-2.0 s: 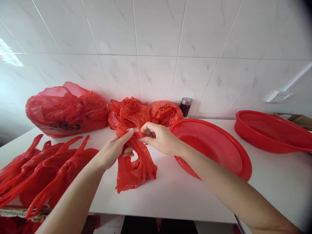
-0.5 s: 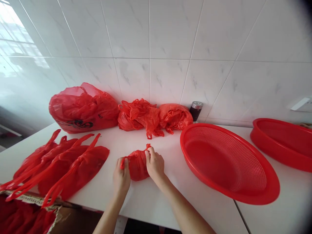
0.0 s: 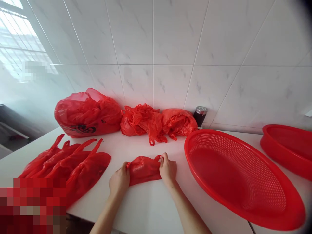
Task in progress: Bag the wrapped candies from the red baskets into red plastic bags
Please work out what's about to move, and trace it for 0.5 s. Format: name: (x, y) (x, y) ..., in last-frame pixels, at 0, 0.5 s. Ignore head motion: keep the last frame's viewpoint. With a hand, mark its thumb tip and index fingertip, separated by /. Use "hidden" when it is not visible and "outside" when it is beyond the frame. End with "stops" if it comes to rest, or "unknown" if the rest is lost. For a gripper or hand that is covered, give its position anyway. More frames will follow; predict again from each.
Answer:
small red plastic bag: (144, 170) (137, 182)
left hand: (128, 165)/(129, 167) (115, 182)/(118, 184)

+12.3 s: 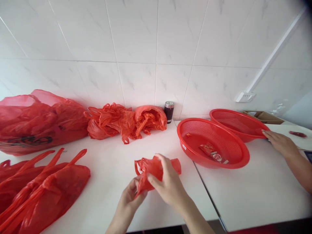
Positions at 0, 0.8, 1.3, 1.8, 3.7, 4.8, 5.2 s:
small red plastic bag: (154, 172) (155, 178) (146, 189) (147, 177) (163, 202) (143, 185) (144, 187)
red plastic basket: (213, 143) (213, 143) (213, 143) (213, 143) (213, 143) (203, 160) (215, 159)
wrapped candies: (213, 153) (213, 153) (213, 153) (213, 153) (204, 173) (147, 180) (147, 180)
left hand: (146, 187)/(143, 191) (132, 175)/(135, 177) (130, 173)/(129, 175) (138, 174)/(143, 172) (133, 197)/(136, 181) (116, 187)/(114, 171) (115, 194)/(111, 206)
right hand: (154, 174)/(156, 159) (177, 176)/(181, 179) (159, 186)/(150, 181) (165, 196)/(153, 180) (209, 183)/(197, 162) (172, 177)/(165, 168) (176, 178)/(169, 172)

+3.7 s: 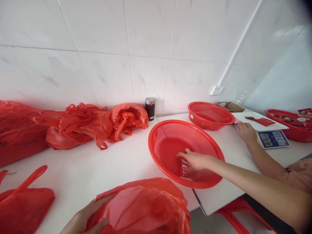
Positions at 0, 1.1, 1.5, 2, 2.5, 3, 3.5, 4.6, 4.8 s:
small red plastic bag: (144, 209) (119, 198) (121, 199) (119, 197) (110, 208) (100, 192) (79, 222) (107, 220) (106, 219)
red plastic basket: (185, 153) (180, 159) (189, 155) stops
wrapped candies: (185, 167) (124, 190) (124, 190) (124, 190) (127, 195) hidden hidden hidden hidden
left hand: (109, 214)/(114, 192) (84, 209)/(82, 188) (82, 218)/outside (76, 219)/(89, 198) (40, 217)/(47, 213) (18, 159)/(34, 159) (97, 150)/(105, 161) (97, 187)/(112, 170) (101, 189)/(114, 165)
right hand: (190, 176)/(179, 157) (151, 181)/(145, 172) (156, 181)/(149, 175) (142, 180)/(131, 170) (162, 164)/(153, 151) (128, 125)/(128, 118) (82, 155)/(84, 144) (108, 175)/(108, 176) (108, 172)/(106, 164)

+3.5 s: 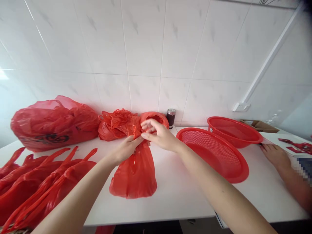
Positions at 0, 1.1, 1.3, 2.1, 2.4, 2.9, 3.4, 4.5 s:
small red plastic bag: (135, 174) (146, 182) (145, 182) (144, 181) (145, 184) (147, 178) (147, 174) (149, 174)
left hand: (147, 135)/(148, 144) (139, 163)/(149, 153) (141, 164)/(150, 150) (128, 182)/(135, 175) (133, 177)/(138, 178) (134, 172)/(135, 178) (136, 165)/(134, 168) (136, 164)/(138, 156)
right hand: (142, 135)/(141, 130) (148, 154)/(146, 157) (148, 152)/(145, 149) (161, 155)/(158, 156) (155, 167)/(151, 164) (160, 158)/(157, 161) (158, 155)/(157, 159) (166, 154)/(164, 155)

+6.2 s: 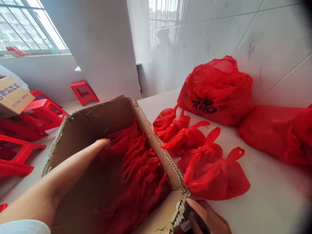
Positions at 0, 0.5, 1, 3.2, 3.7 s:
knotted red plastic bag: (200, 159) (200, 159) (200, 159) (194, 141) hidden

